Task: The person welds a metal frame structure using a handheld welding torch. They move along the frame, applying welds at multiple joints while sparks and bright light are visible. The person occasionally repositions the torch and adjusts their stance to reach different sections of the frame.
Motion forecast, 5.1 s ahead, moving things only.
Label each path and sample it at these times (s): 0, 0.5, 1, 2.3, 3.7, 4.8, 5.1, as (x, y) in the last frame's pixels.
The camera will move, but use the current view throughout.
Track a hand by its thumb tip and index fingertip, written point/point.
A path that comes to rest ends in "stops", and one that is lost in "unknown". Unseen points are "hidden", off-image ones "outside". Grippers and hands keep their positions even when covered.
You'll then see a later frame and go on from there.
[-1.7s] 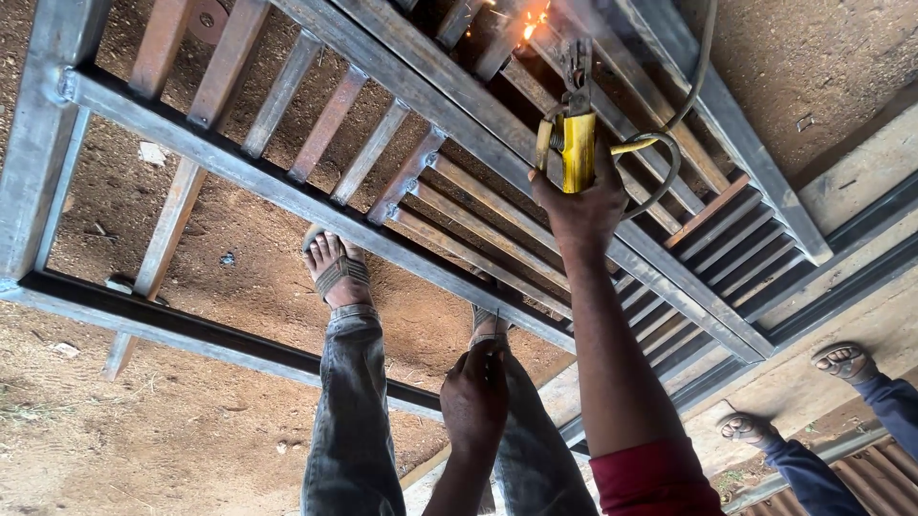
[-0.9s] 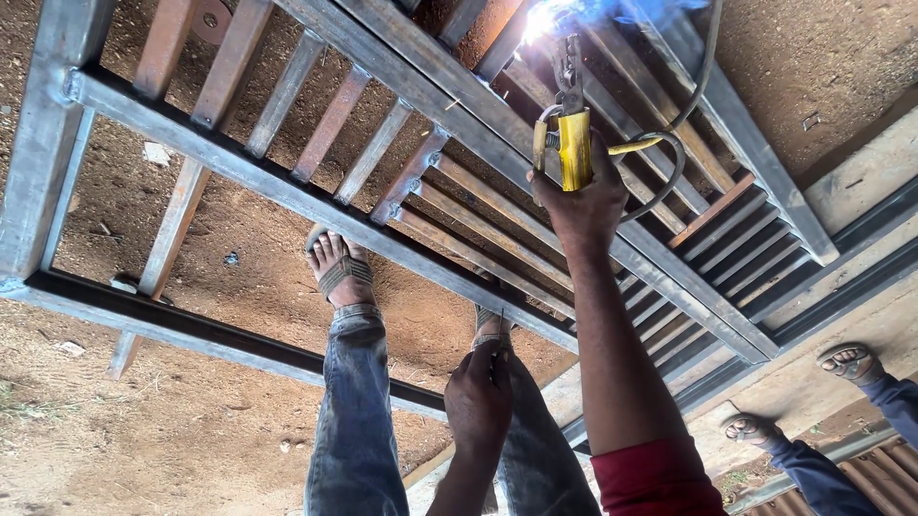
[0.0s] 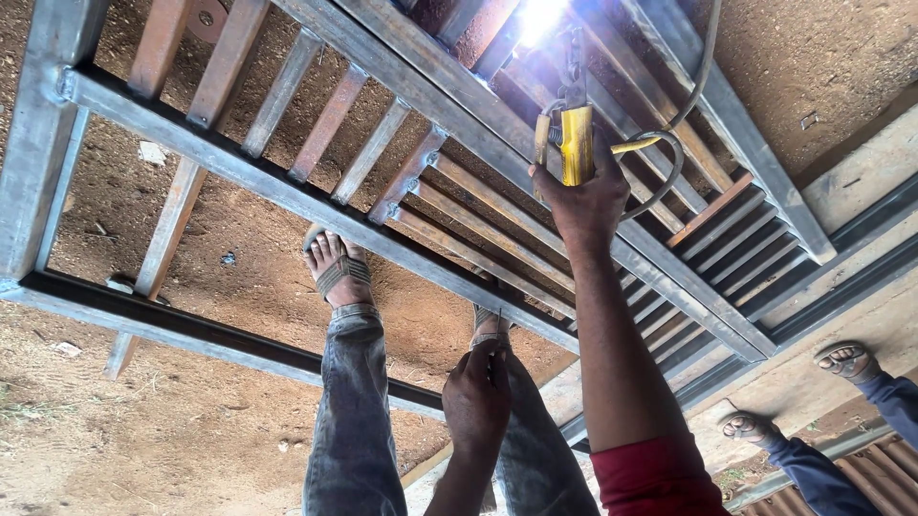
right hand: (533, 168)/(575, 122) (532, 173)/(568, 135) (530, 177)/(566, 136) (533, 162)/(578, 118) (530, 161)/(564, 125) (525, 167)/(560, 128) (523, 169)/(557, 128)

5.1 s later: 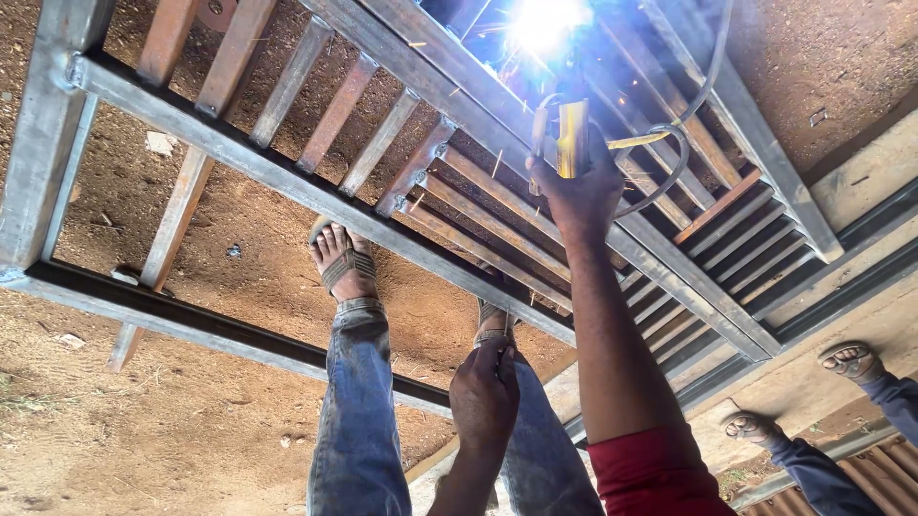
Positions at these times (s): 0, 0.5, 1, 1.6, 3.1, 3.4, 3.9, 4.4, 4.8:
yellow welding electrode holder with cable: (574, 115) (581, 107) (576, 105) (573, 108) (588, 99) (579, 98) (575, 98) (575, 102) (570, 107)
right hand: (534, 160)/(568, 119) (537, 152)/(570, 115) (535, 150)/(568, 112) (533, 155)/(571, 113) (539, 139)/(579, 98) (537, 144)/(569, 106) (535, 144)/(565, 109) stops

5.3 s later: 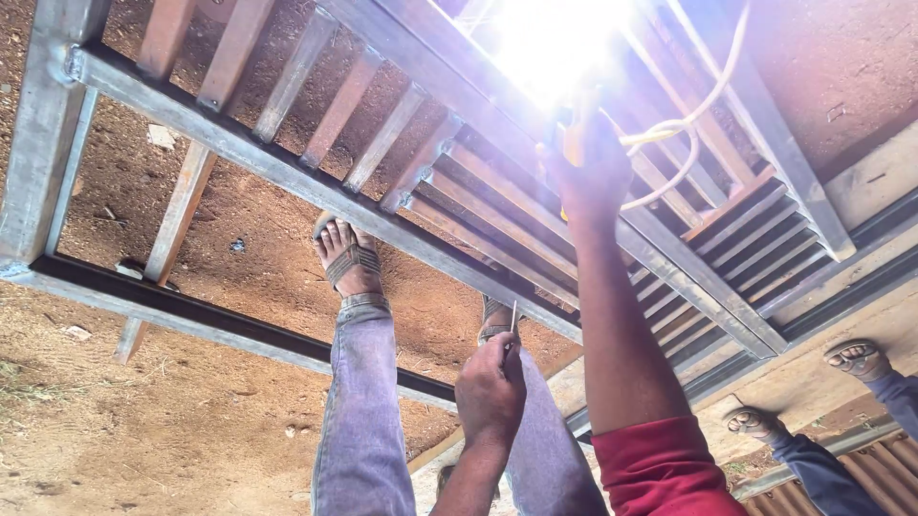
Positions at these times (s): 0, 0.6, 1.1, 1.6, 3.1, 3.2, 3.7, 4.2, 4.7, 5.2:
yellow welding electrode holder with cable: (579, 109) (582, 101) (575, 115) (562, 120) (614, 152) (612, 151) (588, 136) (620, 277) (908, 451) outside
thin welding rod: (514, 320) (514, 322) (516, 322) (513, 319) hidden hidden (510, 71) hidden hidden hidden
left hand: (513, 348)/(510, 341) (513, 348)/(510, 342) (513, 349)/(510, 344) (517, 345)/(511, 337) (506, 31)/(510, 27) (506, 50)/(511, 44) (494, 75)/(496, 80) (293, 324)/(295, 334) (457, 332)/(460, 336) outside
right hand: (543, 148)/(580, 106) (542, 147)/(573, 105) (538, 158)/(565, 122) (531, 164)/(558, 135) (573, 181)/(603, 147) (572, 180)/(605, 145) (549, 170)/(587, 132) (589, 331)/(607, 275) outside/(852, 435) outside

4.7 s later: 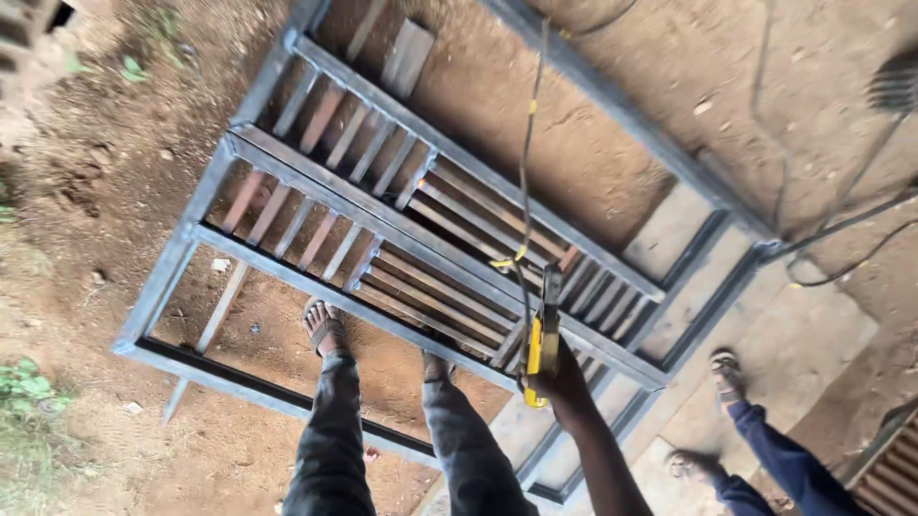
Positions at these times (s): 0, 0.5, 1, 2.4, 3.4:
yellow welding electrode holder with cable: (544, 338) (687, 415) hidden outside outside
left hand: (371, 332)/(376, 339) (351, 403)/(354, 397) (199, 478)/(191, 459) outside outside
right hand: (528, 383)/(533, 341) (672, 424)/(665, 396) outside unknown

